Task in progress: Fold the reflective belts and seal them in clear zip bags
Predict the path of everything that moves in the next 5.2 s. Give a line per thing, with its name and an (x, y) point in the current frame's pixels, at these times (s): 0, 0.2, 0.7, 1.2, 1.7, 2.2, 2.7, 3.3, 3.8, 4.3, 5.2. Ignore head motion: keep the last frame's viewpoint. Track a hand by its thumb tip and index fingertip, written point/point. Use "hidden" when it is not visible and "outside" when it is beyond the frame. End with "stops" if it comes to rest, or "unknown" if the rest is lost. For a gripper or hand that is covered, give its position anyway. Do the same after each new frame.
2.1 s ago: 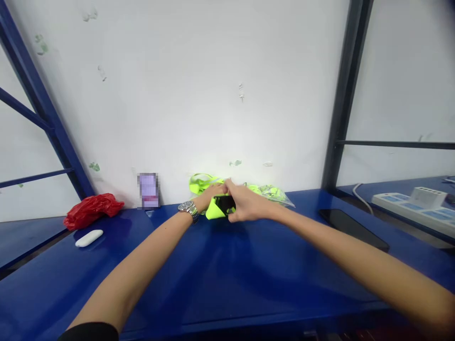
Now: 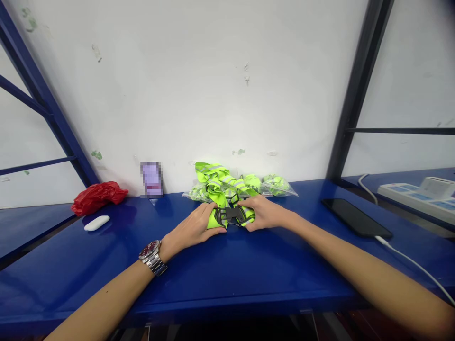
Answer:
neon yellow reflective belt with black buckle: (225, 195) (225, 193) (225, 195) (225, 195) (221, 197) (213, 191) (219, 192) (222, 193) (228, 197) (227, 199) (220, 205)
left hand: (224, 231)/(220, 207) (219, 224)/(214, 203) (222, 229)/(219, 204) (230, 230)/(229, 205) (236, 234)/(237, 215) (221, 201)/(218, 196) (225, 205)/(222, 198) (220, 213)/(221, 211) (233, 229)/(231, 223) (237, 236)/(233, 228) unknown
right hand: (249, 226)/(242, 217) (252, 217)/(251, 209) (249, 226)/(240, 210) (240, 226)/(239, 215) (242, 233)/(243, 221) (233, 226)/(226, 212) (239, 198)/(233, 196) (234, 207)/(232, 208) (237, 208)/(232, 200) (241, 206)/(238, 200) (230, 226)/(224, 219)

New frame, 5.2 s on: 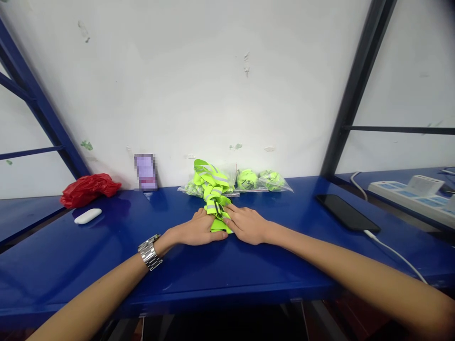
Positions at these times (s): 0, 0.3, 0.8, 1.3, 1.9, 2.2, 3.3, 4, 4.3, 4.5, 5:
neon yellow reflective belt with black buckle: (215, 198) (215, 199) (218, 199) (214, 199) (219, 203) (218, 204) (219, 202) (217, 221) (214, 225) (213, 223) (215, 221)
right hand: (224, 219)/(219, 213) (225, 220)/(224, 218) (221, 231)/(219, 216) (228, 224)/(219, 217) (228, 219)/(234, 225) (230, 215)/(229, 214) (220, 227)/(224, 218) (225, 234)/(225, 229) (222, 217)/(228, 223) (223, 214)/(227, 218) (221, 240)/(222, 220)

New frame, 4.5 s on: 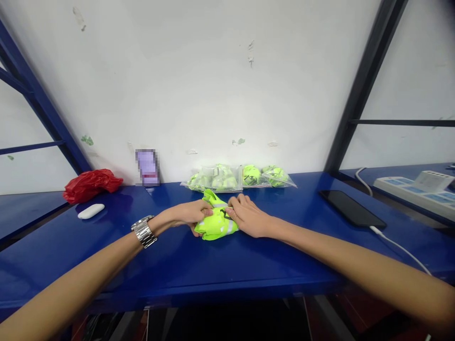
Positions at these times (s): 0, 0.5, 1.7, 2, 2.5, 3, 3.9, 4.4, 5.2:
neon yellow reflective belt with black buckle: (216, 218) (219, 215) (219, 212) (220, 220) (220, 215) (224, 215) (235, 196) (236, 196) (260, 170)
clear zip bag: (216, 175) (216, 175) (216, 175) (216, 175) (216, 175) (216, 175) (216, 175) (216, 175) (222, 196)
left hand: (216, 214)/(214, 222) (209, 216)/(218, 214) (212, 221)/(213, 218) (213, 214)/(209, 220) (213, 203)/(218, 206) (216, 221)/(219, 209) (220, 199)/(229, 183) (227, 206)/(234, 181) (226, 206)/(222, 199)
right hand: (227, 209)/(231, 213) (226, 235)/(226, 215) (228, 218)/(228, 216) (224, 214)/(233, 219) (224, 205)/(225, 204) (225, 203)/(227, 206) (234, 189)/(228, 184) (232, 195)/(231, 184) (259, 169)/(261, 164)

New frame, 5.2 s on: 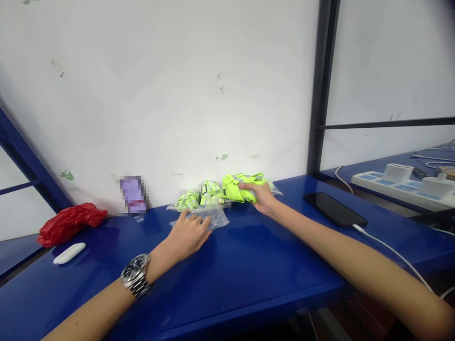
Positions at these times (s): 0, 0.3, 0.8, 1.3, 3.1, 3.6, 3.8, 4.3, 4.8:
neon yellow reflective belt with black buckle: (240, 188) (233, 196) (229, 198) (224, 212) (205, 216) (211, 211) (219, 214) (217, 214) (213, 211)
clear zip bag: (208, 218) (196, 234) (186, 229) (177, 219) (206, 217) (212, 207) (219, 209) (217, 209) (213, 207)
left hand: (211, 229)/(208, 222) (218, 243)/(213, 211) (210, 232)/(205, 189) (215, 229)/(215, 195) (235, 229)/(230, 189) (212, 193)/(209, 181) (212, 192)/(208, 176) (199, 192)/(194, 193) (196, 188)/(192, 188)
right hand: (238, 186)/(241, 181) (232, 194)/(235, 188) (229, 197)/(230, 190) (223, 212)/(220, 199) unknown

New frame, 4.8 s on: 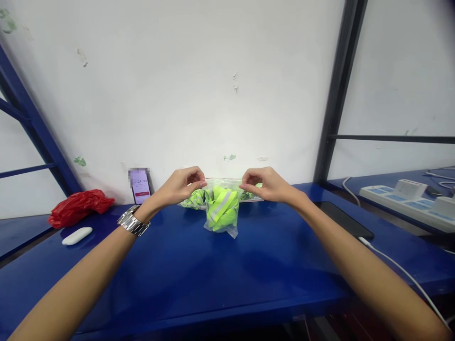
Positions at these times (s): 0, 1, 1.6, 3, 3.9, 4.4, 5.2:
left hand: (207, 184)/(203, 184) (207, 192)/(203, 194) (207, 197)/(204, 197) (203, 192)/(200, 194) (202, 193)/(199, 195) (203, 194)/(200, 197) (207, 195)/(205, 200)
right hand: (242, 187)/(244, 188) (241, 190)/(242, 192) (242, 195)/(240, 194) (242, 189)/(242, 191) (239, 193)/(241, 195) (243, 190)/(243, 193) (237, 193)/(237, 196)

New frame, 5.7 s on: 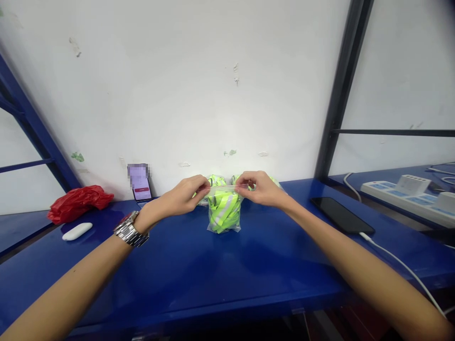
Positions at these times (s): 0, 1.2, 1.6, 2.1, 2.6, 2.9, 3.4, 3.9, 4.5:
left hand: (209, 191)/(208, 194) (216, 192)/(215, 195) (218, 193)/(213, 199) (219, 195)/(218, 198) (223, 197)/(219, 201) stops
right hand: (237, 190)/(237, 192) (232, 192)/(232, 194) (230, 193)/(231, 197) (231, 195)/(231, 197) (232, 197)/(231, 199) (228, 198)/(228, 199) (233, 196)/(232, 197) stops

